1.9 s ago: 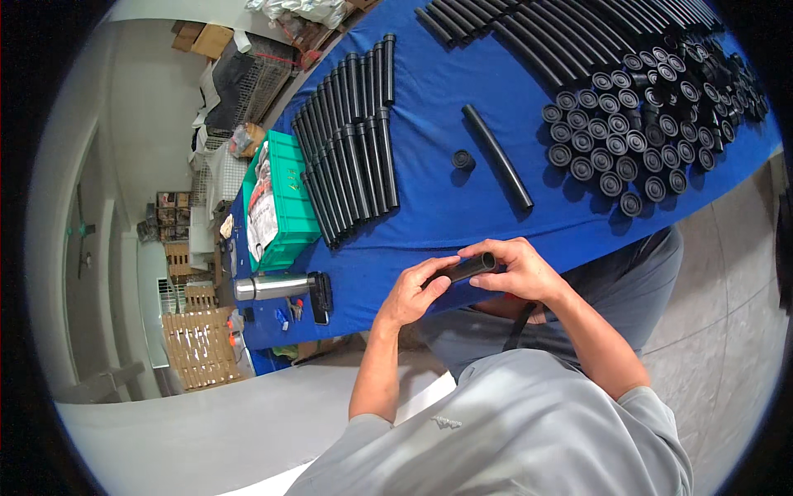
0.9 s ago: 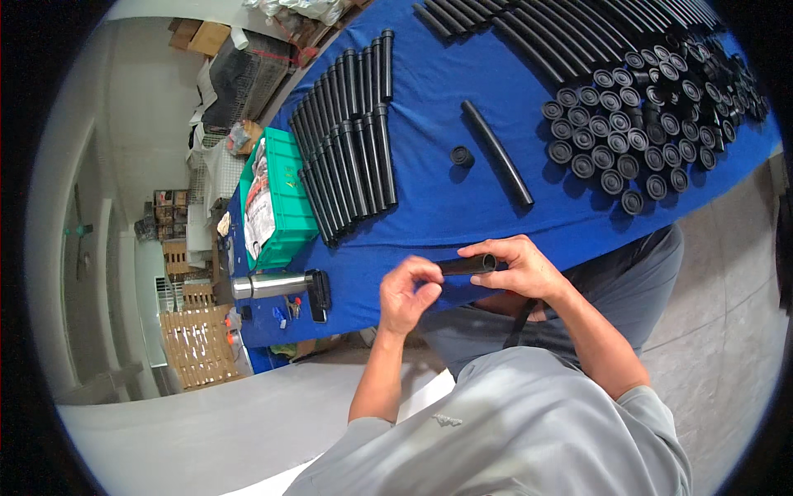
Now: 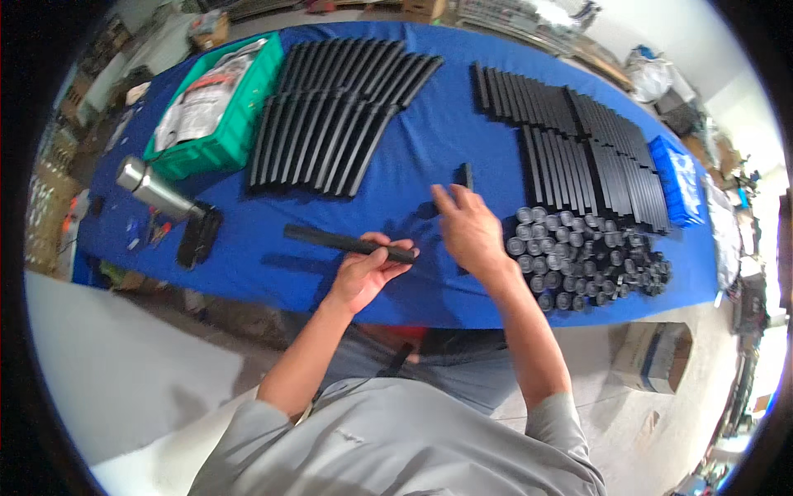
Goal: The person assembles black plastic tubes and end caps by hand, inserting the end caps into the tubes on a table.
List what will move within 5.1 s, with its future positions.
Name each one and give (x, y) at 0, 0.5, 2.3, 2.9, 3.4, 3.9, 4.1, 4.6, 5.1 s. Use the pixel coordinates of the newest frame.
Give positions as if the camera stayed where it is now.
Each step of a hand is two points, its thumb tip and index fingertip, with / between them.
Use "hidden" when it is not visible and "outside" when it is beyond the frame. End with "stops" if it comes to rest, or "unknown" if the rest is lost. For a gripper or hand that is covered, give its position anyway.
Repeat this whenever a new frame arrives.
black plastic tube: (351, 244) (352, 248) (374, 260) (375, 277) (376, 274) (376, 277) (380, 273) (375, 281) (374, 280)
black round end cap: hidden hidden (442, 297) (445, 304) (443, 306) (440, 312) (443, 309) (430, 322) hidden
left hand: (382, 251)/(385, 241) (391, 259)/(389, 242) (383, 266)/(391, 248) (376, 276)/(381, 262) (377, 274)/(382, 262) (377, 277)/(380, 265) (381, 274)/(383, 262) (368, 279)/(375, 263) (373, 278)/(376, 267)
right hand: (448, 215)/(441, 187) (446, 214)/(442, 203) (428, 301)/(435, 284) (425, 308)/(429, 290) (419, 314)/(431, 284) (422, 314)/(430, 298) (423, 315)/(430, 299) (412, 327)/(418, 305) (412, 317)/(420, 299)

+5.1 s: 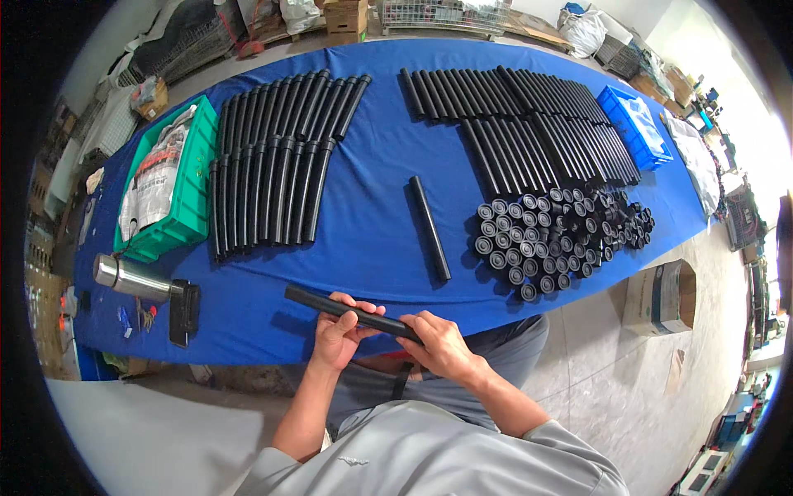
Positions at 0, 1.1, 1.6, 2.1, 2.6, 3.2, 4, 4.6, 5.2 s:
black plastic tube: (354, 315) (359, 315) (356, 313) (357, 316) (363, 314) (364, 314) (364, 316) (366, 315) (370, 306)
black round end cap: hidden hidden (411, 341) (421, 341) (432, 341) (433, 344) (432, 344) (432, 345) (435, 336)
left hand: (352, 314)/(353, 302) (350, 312)/(353, 298) (351, 311)/(355, 300) (348, 311)/(353, 298) (359, 313)/(358, 300) (358, 313)/(359, 299) (354, 315)/(357, 300) (355, 314)/(364, 300) (367, 300)/(370, 293)
right hand: (401, 340)/(403, 321) (404, 342)/(409, 324) (403, 354)/(402, 341) (408, 348)/(411, 321) (412, 347)/(414, 335) (412, 346)/(413, 326) (411, 357)/(412, 336) (413, 347)/(417, 325) (415, 338)/(420, 320)

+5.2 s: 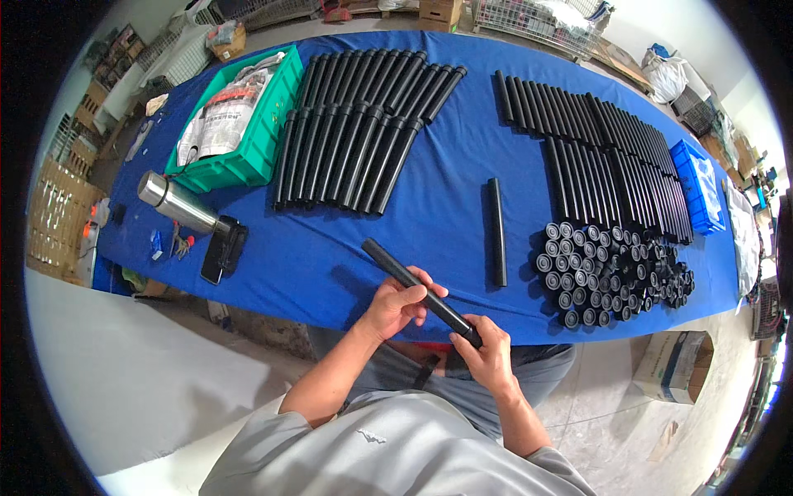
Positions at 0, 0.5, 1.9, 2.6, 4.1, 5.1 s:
black plastic tube: (421, 291) (418, 289) (416, 288) (417, 291) (381, 278) (321, 264)
black round end cap: (475, 337) hidden hidden hidden (451, 293) (390, 272)
left hand: (421, 285)/(425, 279) (421, 281)/(424, 277) (417, 283)/(424, 280) (415, 283)/(423, 282) (350, 267)/(363, 256) (320, 257)/(324, 251)
right hand: (455, 334)/(464, 318) (457, 328)/(468, 311) (448, 332)/(462, 312) (447, 334)/(462, 314) (431, 294)/(436, 280) (372, 287)/(370, 282)

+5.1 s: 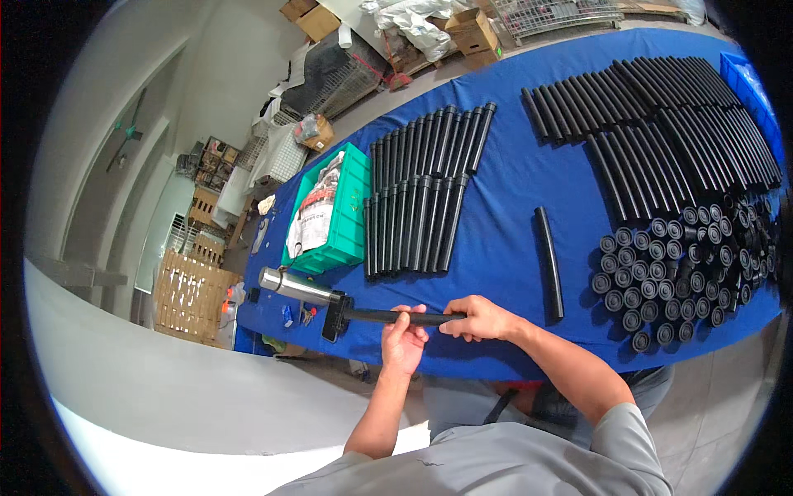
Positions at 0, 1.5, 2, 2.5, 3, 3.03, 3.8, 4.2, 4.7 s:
black plastic tube: (404, 319) (437, 314) (452, 325) (492, 136) (496, 128) (497, 128) (494, 135) stops
black round end cap: (458, 319) (480, 293) (474, 293) (505, 112) (503, 104) stops
left hand: (401, 313)/(405, 308) (376, 331)/(390, 318) (443, 355)/(440, 333) (493, 153)/(486, 133) (498, 136)/(499, 120) (498, 136)/(499, 120) (538, 135)/(542, 116) (562, 137)/(562, 121) (563, 132)/(559, 116)
right hand: (444, 333)/(449, 328) (462, 299)/(469, 297) (455, 305)/(460, 301) (453, 335)/(464, 328) stops

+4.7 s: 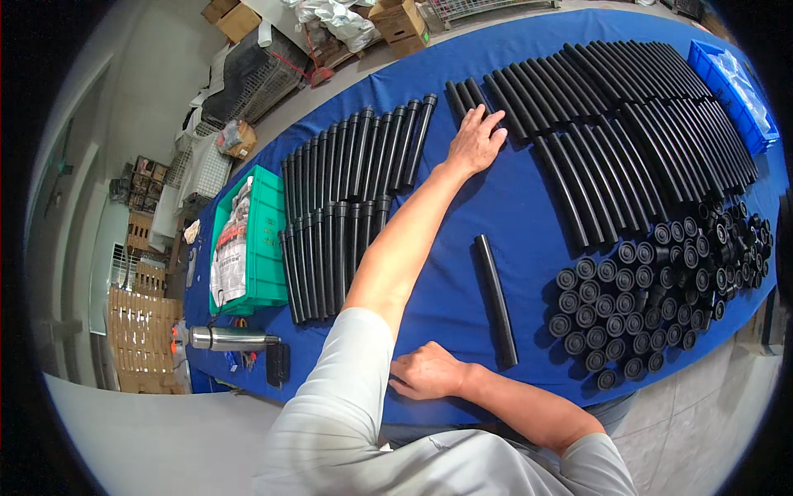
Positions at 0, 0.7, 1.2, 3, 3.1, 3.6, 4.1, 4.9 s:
black plastic tube: (499, 299) (499, 299) (499, 299) (535, 286) (537, 292) (434, 362) (399, 376) (400, 374)
bunch of four black tubes: (478, 110) (480, 109) (477, 135) (497, 277) (494, 282) stops
left hand: (505, 132)/(500, 112) (523, 133)/(506, 109) (498, 176)/(502, 152) (508, 336)/(514, 297) (502, 328)/(490, 282) (444, 364)/(459, 338) (427, 383)/(428, 362) (430, 382)/(431, 363)
right hand: (394, 381)/(404, 373) (397, 382)/(406, 374) (399, 383)/(407, 372) (532, 321)/(554, 298) (540, 332)/(558, 309) (492, 393)/(507, 362) (688, 248)/(692, 220) (536, 377)/(540, 351)

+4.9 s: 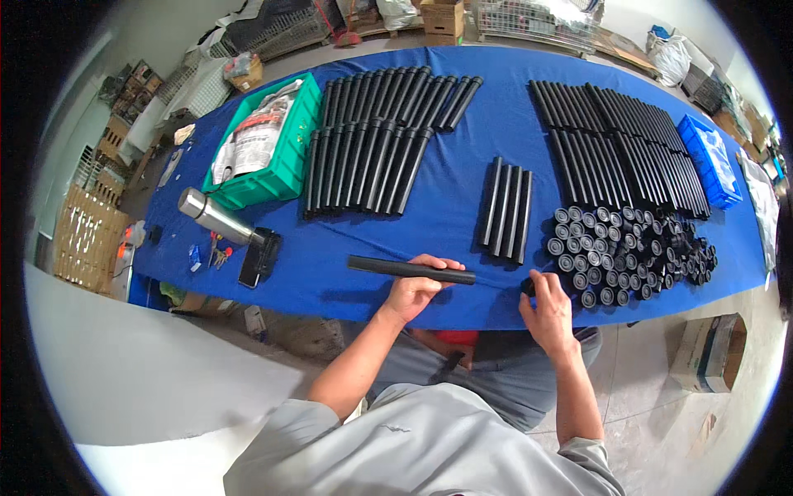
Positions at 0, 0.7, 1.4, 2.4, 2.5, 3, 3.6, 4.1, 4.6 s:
black plastic tube: (411, 270) (405, 269) (405, 295) (417, 310) (420, 308) (393, 282) (415, 292) (412, 313) (418, 318)
left hand: (434, 288)/(441, 265) (431, 281)/(434, 259) (400, 288)/(425, 285) (402, 330)/(402, 315) (406, 328)/(407, 314) (386, 277)/(392, 270) (412, 298)/(412, 270) (403, 327)/(400, 309) (405, 317)/(407, 312)
right hand: (527, 296)/(534, 270) (526, 294)/(535, 270) (428, 321)/(430, 273) (433, 320)/(427, 306) (434, 319)/(428, 306) (430, 315)/(429, 276) (436, 308)/(437, 282) (429, 325)/(421, 301) (430, 330)/(420, 307)

